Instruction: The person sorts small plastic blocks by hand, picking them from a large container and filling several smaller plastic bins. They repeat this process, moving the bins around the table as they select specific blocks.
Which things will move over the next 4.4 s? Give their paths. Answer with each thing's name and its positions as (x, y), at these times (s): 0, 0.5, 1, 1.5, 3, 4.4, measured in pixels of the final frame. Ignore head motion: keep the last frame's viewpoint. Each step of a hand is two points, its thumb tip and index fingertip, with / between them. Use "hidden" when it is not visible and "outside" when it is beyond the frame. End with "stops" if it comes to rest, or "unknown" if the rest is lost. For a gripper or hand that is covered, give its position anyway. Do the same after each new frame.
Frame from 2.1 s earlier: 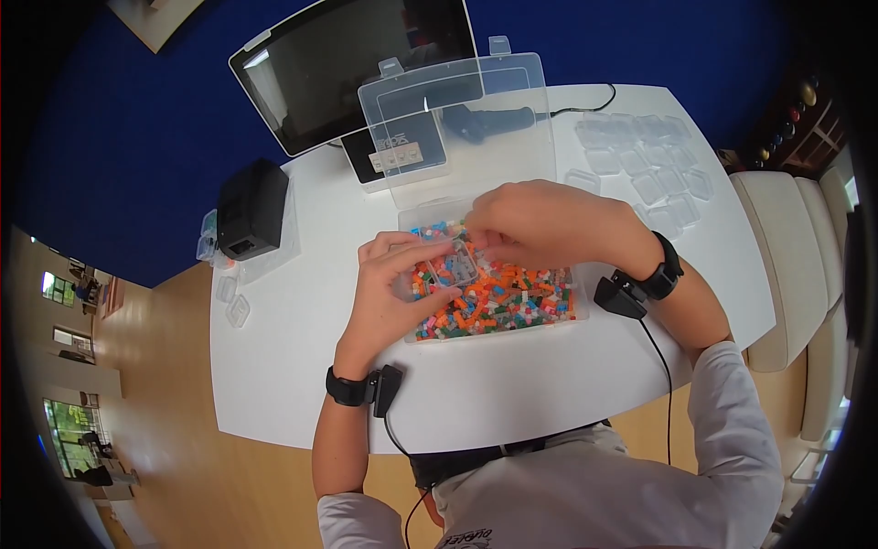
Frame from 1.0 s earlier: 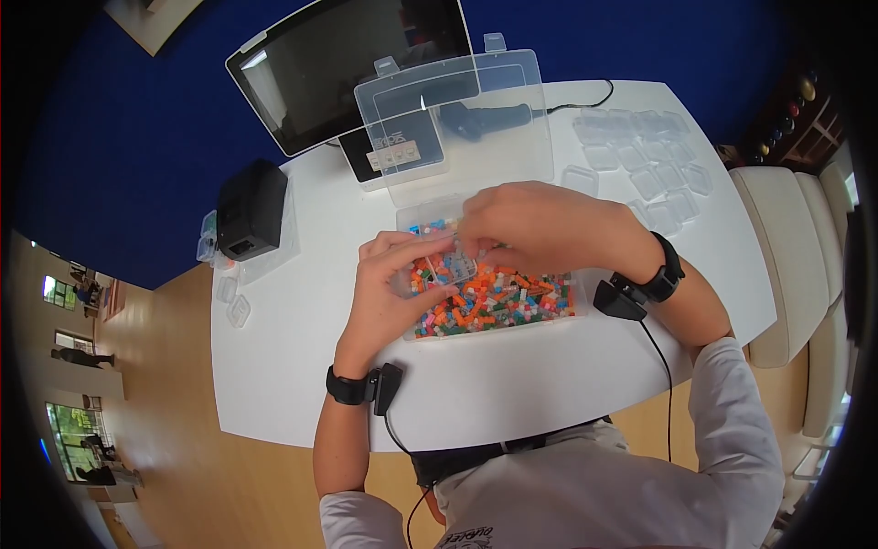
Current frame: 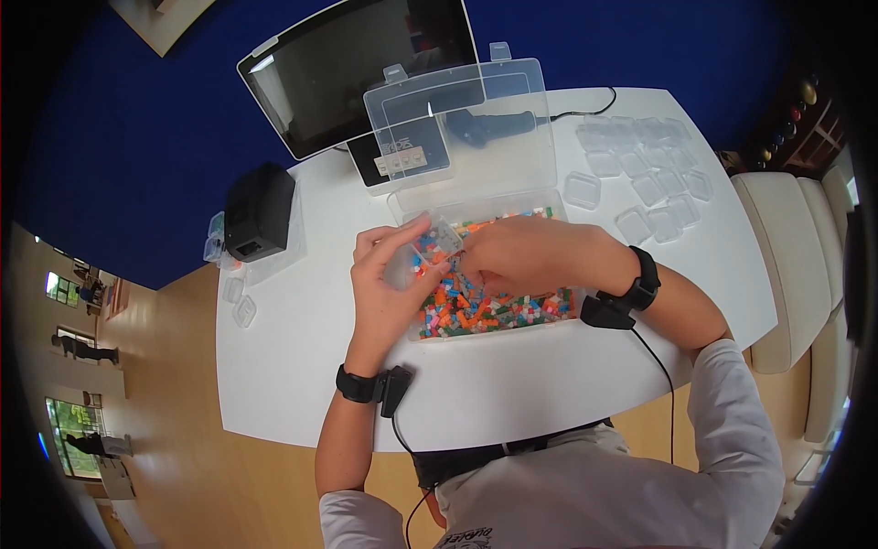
small clear plastic box with gray blocks: (436, 247) (439, 249) (432, 248) (421, 262) (435, 256) (326, 263)
left hand: (442, 269)/(428, 221) (448, 276)/(407, 204) (431, 266)/(412, 235) (438, 267)/(418, 241) (423, 262)/(423, 235) (334, 283)/(322, 249)
right hand: (495, 288)/(494, 284) (471, 238)/(461, 208) (458, 270)/(426, 226) (459, 264)/(445, 245) (450, 279)/(452, 243) (594, 201)/(589, 164)

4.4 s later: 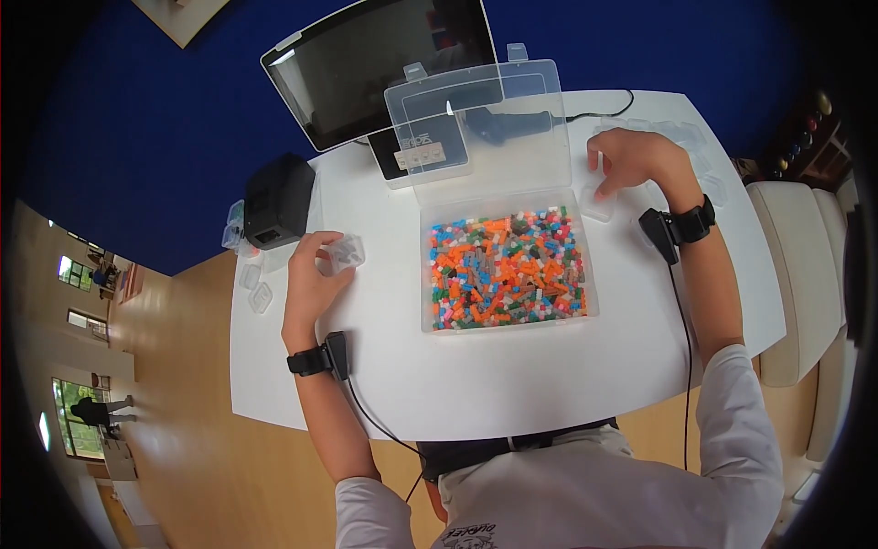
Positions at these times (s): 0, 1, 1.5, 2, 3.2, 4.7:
small clear plastic box: (598, 203) (616, 184) (651, 175) (502, 202) (470, 253) (477, 265)
left hand: (351, 273)/(340, 239) (316, 255)/(323, 239) (337, 255)/(342, 242) (452, 258)/(418, 196) (463, 279)/(450, 244) (481, 285)/(447, 255)
right hand: (609, 202)/(604, 166) (609, 200)/(600, 172) (610, 176)/(596, 158) (498, 219)/(483, 184) (476, 280)/(453, 243) (540, 239)/(536, 231)

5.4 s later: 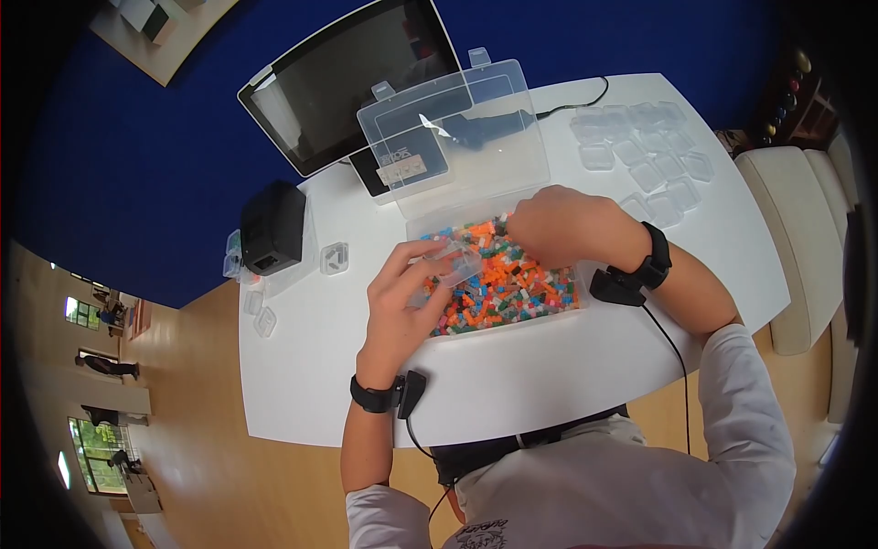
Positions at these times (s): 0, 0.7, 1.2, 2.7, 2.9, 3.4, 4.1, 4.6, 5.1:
small clear plastic box: (454, 264) (431, 250) (426, 254) (439, 259) (439, 260) (442, 266) (454, 267) (460, 273) (463, 270)
left hand: (445, 282)/(446, 273) (438, 264)/(428, 252) (434, 257)/(421, 254) (437, 260)/(422, 258) (440, 266)/(426, 261) (454, 276)/(443, 258) (464, 282)/(451, 247) (471, 293)/(460, 247) (469, 290)/(461, 246)
right hand: (552, 252)/(548, 248) (536, 283)/(517, 264) (505, 317)/(443, 265) (507, 251)/(483, 251) (535, 251)/(524, 247) (533, 279)/(535, 271) (547, 293)/(537, 280) (484, 270)/(488, 257) (534, 281)/(534, 272)

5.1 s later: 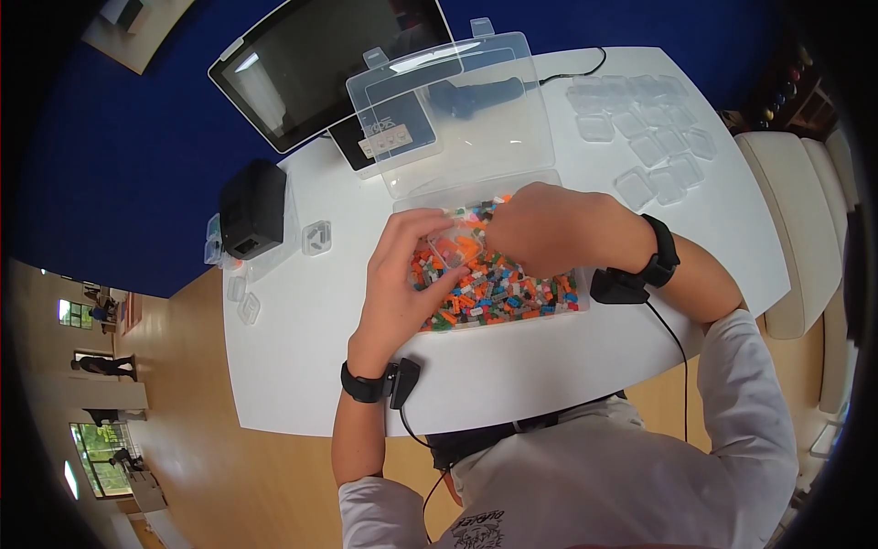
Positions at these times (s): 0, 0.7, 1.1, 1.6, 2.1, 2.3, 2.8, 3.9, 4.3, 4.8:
small clear plastic box: (454, 248) (453, 251) (453, 249) (433, 235) (434, 236) (433, 235) (435, 237) (438, 231) (436, 231) (431, 245)
left hand: (461, 270)/(452, 222) (460, 274)/(453, 222) (461, 272)/(452, 222) (446, 253)/(431, 216) (449, 253)/(432, 216) (448, 255)/(432, 216) (449, 255)/(432, 217) (441, 257)/(341, 186) (440, 259)/(358, 188) (443, 259)/(396, 202)
right hand: (532, 259)/(531, 249) (515, 251)/(512, 251) (525, 241)/(507, 248) (502, 253)/(491, 247) (519, 253)/(513, 246) (513, 256)/(504, 253) (517, 251)/(524, 240) (466, 257)/(390, 163) (454, 244)/(420, 204) (453, 241)/(438, 232)

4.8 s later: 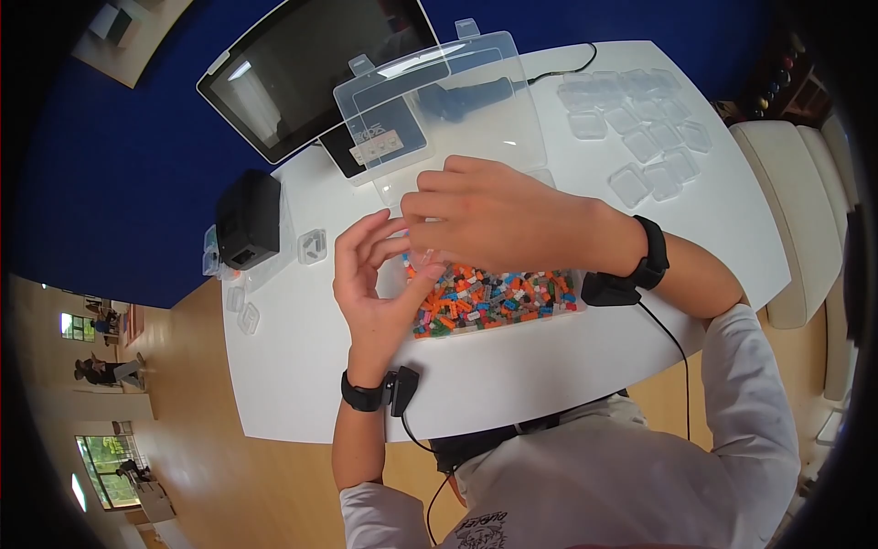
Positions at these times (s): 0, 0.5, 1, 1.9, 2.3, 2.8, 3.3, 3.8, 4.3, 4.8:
small clear plastic box: (423, 253) (285, 233) (298, 272) (307, 248) stops
small clear plastic box: (586, 125) (586, 125) (586, 125) (572, 117) (422, 286) (408, 298) (416, 279) (421, 276) (440, 255) (447, 251)
left hand: (435, 266)/(386, 210) (305, 248)/(256, 218) (301, 288)/(291, 240) (320, 243)/(309, 225) (387, 342)/(376, 208) (449, 309)/(367, 217) (406, 266)/(365, 219) (432, 263)/(434, 238) (441, 261)/(435, 226) (459, 281)/(436, 221)
right hand: (445, 247)/(430, 239) (455, 201)/(437, 186) (569, 116)/(566, 87) (591, 145)/(583, 98) (470, 276)/(440, 245) (442, 291)/(420, 280) (443, 246)/(394, 215) (465, 212)/(482, 202) (497, 227)/(494, 220) (488, 233)/(472, 219)

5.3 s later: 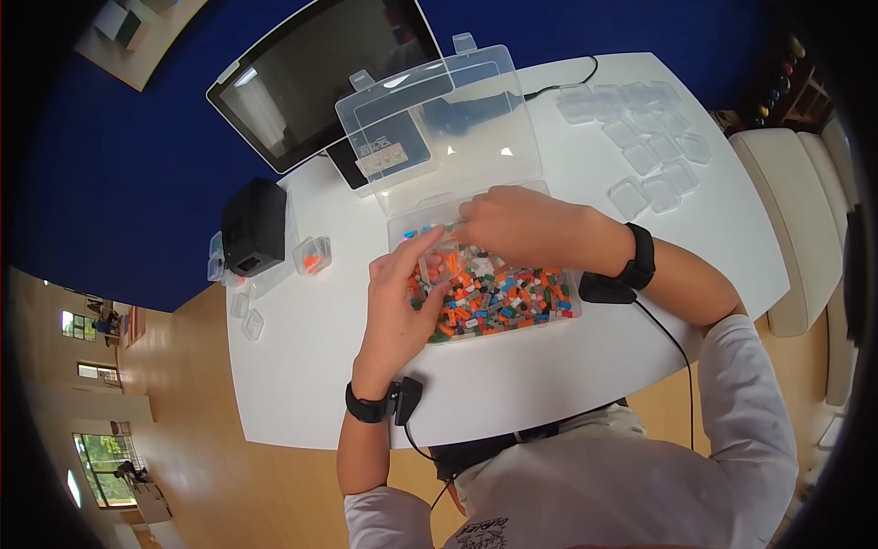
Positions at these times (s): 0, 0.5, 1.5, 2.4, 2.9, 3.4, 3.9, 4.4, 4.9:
small clear plastic box: (439, 265) (440, 269) (415, 247) (412, 245) (404, 244) (400, 288) (433, 285) stops
left hand: (447, 289)/(445, 232) (452, 293)/(439, 237) (425, 265)/(397, 216) (423, 265)/(397, 217) (416, 266)/(384, 227) (419, 286)/(395, 237) (458, 320)/(426, 243) (447, 308)/(424, 240) (441, 308)/(417, 235)
right hand: (502, 261)/(472, 240) (484, 257)/(455, 242) (488, 264)/(473, 257) (470, 264)/(465, 260) (468, 265)/(450, 243) (472, 268)/(473, 253) (471, 259)/(478, 244) (453, 264)/(453, 257) (476, 257)/(469, 243)

